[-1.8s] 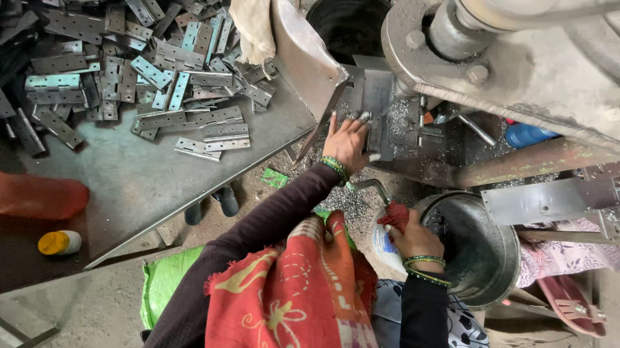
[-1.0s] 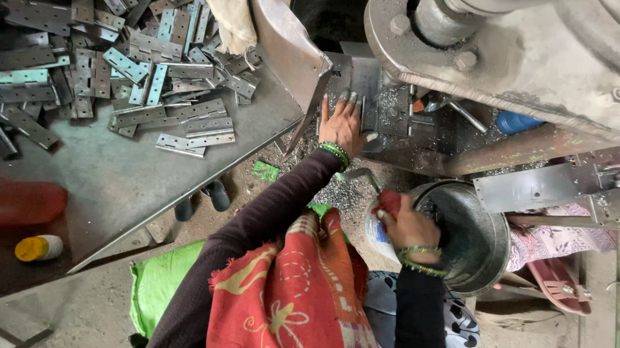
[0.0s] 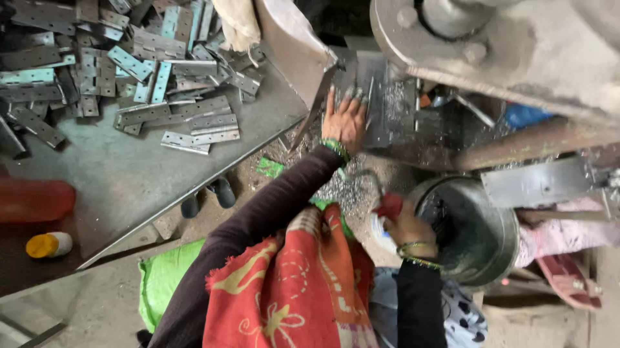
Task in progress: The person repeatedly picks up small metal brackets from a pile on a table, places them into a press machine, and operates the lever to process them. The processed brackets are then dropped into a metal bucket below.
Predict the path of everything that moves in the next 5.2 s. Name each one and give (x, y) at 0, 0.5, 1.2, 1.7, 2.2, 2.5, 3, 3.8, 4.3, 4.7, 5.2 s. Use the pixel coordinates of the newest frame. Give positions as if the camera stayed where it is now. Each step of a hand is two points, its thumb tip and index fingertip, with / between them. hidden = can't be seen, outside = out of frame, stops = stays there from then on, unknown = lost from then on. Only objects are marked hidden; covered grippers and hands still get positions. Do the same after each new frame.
metal crank lever with red cloth grip: (379, 189) (375, 194) (372, 193) (362, 199) (364, 189) (362, 185) (365, 185) (369, 183) (367, 186) (359, 192) (360, 192)
steel hinge: (369, 98) (365, 88) (362, 86) (356, 77) (360, 141) (368, 107) (357, 112) (357, 107) (355, 106) (352, 107) (356, 96)
left hand: (356, 126)/(361, 101) (352, 110)/(359, 91) (349, 108)/(356, 86) (348, 100)/(357, 73) (339, 147)/(351, 138) (366, 119)/(365, 107) (358, 131)/(350, 98) (349, 134)/(350, 109) (349, 130)/(348, 108) (337, 131)/(345, 107) (344, 124)/(350, 99)
right hand: (384, 221)/(404, 207) (373, 220)/(395, 207) (379, 227)/(400, 211) (358, 230)/(378, 208) (365, 220)/(388, 204) (362, 218)/(383, 204) (364, 216)/(383, 203) (376, 215)/(395, 202) (367, 218)/(390, 206) (358, 224)/(379, 207) (359, 222)/(383, 207)

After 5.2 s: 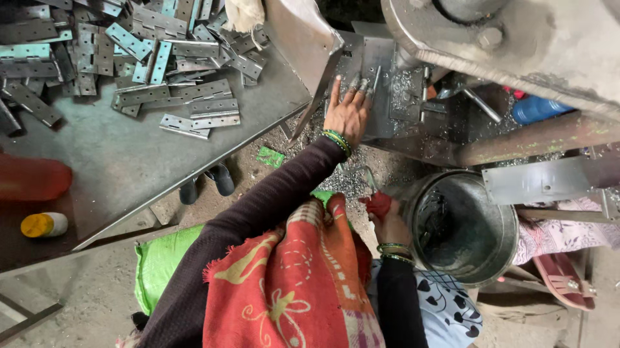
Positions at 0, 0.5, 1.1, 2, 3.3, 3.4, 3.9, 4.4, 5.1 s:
steel hinge: (375, 87) (376, 75) (377, 65) hidden hidden hidden hidden hidden hidden
steel hinge: (215, 113) (215, 113) (215, 113) (215, 113) (214, 117) (215, 117) (216, 119) (219, 115) (374, 117)
left hand: (362, 115)/(369, 91) (366, 101)/(371, 82) (368, 90)/(372, 70) (354, 125)/(358, 106) (220, 111)/(225, 95) (220, 109)/(224, 95) (212, 129)/(222, 108) (223, 121)/(224, 113) (359, 123)/(375, 118)

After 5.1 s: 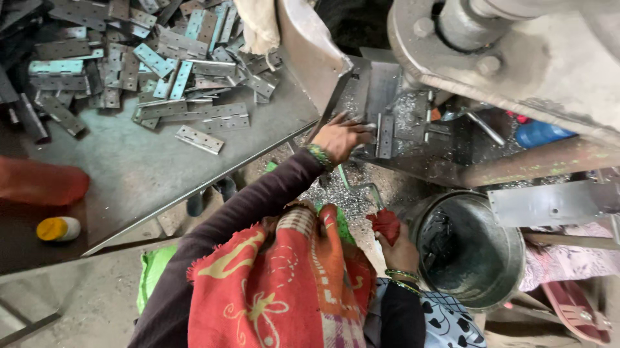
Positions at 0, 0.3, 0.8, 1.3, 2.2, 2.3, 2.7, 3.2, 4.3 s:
steel hinge: (379, 136) (376, 136) (379, 120) (382, 110) (382, 98) (383, 93) (383, 90) (377, 155) (377, 120)
left hand: (364, 141)/(379, 137) (372, 155)/(373, 132) (373, 139)/(377, 115) (374, 132)/(377, 113) (372, 118)/(380, 97) (374, 112)/(381, 91) (369, 112)/(378, 93) (355, 158)/(369, 150) (373, 140)/(373, 115)
right hand: (377, 234)/(399, 222) (376, 233)/(400, 220) (374, 229)/(393, 214) (377, 231)/(399, 214) (387, 233)/(409, 220) (390, 233)/(414, 218) (379, 238)/(398, 220) (371, 226)/(394, 213) (381, 223)/(401, 208)

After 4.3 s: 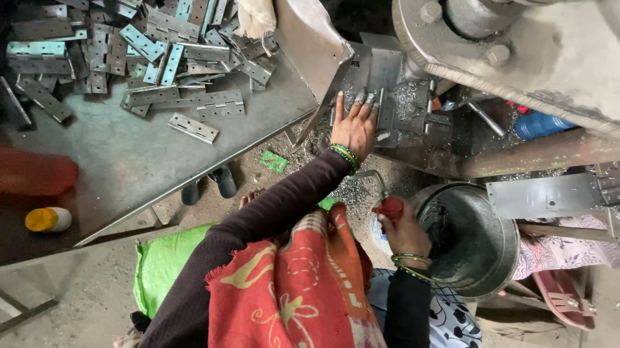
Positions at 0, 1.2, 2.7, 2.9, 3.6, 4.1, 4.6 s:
steel hinge: (379, 109) (384, 87) (383, 74) (387, 48) hidden hidden hidden
steel hinge: (219, 104) (219, 104) (219, 104) (219, 104) (215, 102) (324, 120) (372, 124)
left hand: (373, 130)/(373, 104) (372, 110)/(378, 90) (371, 124)/(376, 108) (381, 116)/(379, 85) (221, 99)/(225, 75) (317, 127)/(323, 114) (362, 144)/(369, 126)

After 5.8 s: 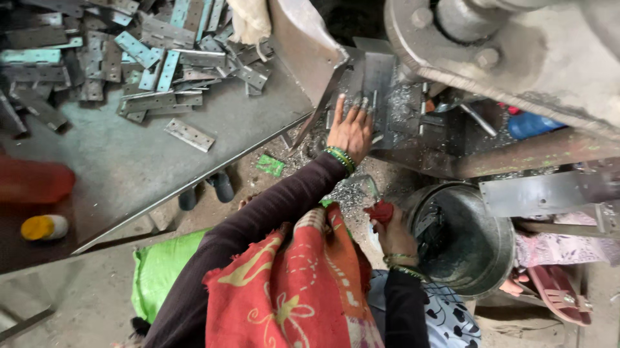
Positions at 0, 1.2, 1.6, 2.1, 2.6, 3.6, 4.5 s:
steel hinge: (373, 111) (375, 101) (376, 89) (377, 82) (379, 83) (369, 115) (371, 112)
left hand: (368, 127)/(368, 108) (367, 122)/(370, 102) (370, 109)/(371, 90) (368, 103)/(372, 86) (381, 110)/(376, 84) (372, 149)/(372, 127) (361, 137)/(364, 120)
right hand: (372, 219)/(392, 201) (370, 223)/(390, 206) (383, 222)/(403, 206) (389, 224)/(410, 207) (386, 226)/(404, 206) (369, 221)/(389, 204) (387, 219)/(405, 203)

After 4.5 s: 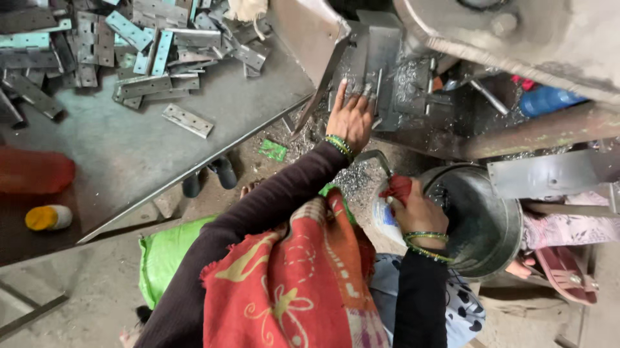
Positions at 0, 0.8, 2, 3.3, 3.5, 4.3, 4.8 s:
metal crank lever with red cloth grip: (387, 169) (374, 177) (376, 178) (371, 166) stops
steel hinge: (377, 91) (379, 78) (383, 54) hidden hidden hidden hidden
shiny steel hinge: (187, 120) (187, 120) (187, 120) (183, 120) (185, 117) (190, 112) (209, 113)
left hand: (366, 118)/(369, 100) (366, 106)/(370, 86) (377, 75)/(377, 61) (172, 124)/(189, 101) (177, 120)/(191, 99) (189, 117)/(193, 107) (206, 122)/(208, 101)
right hand: (394, 202)/(412, 186) (374, 209)/(397, 190) stops

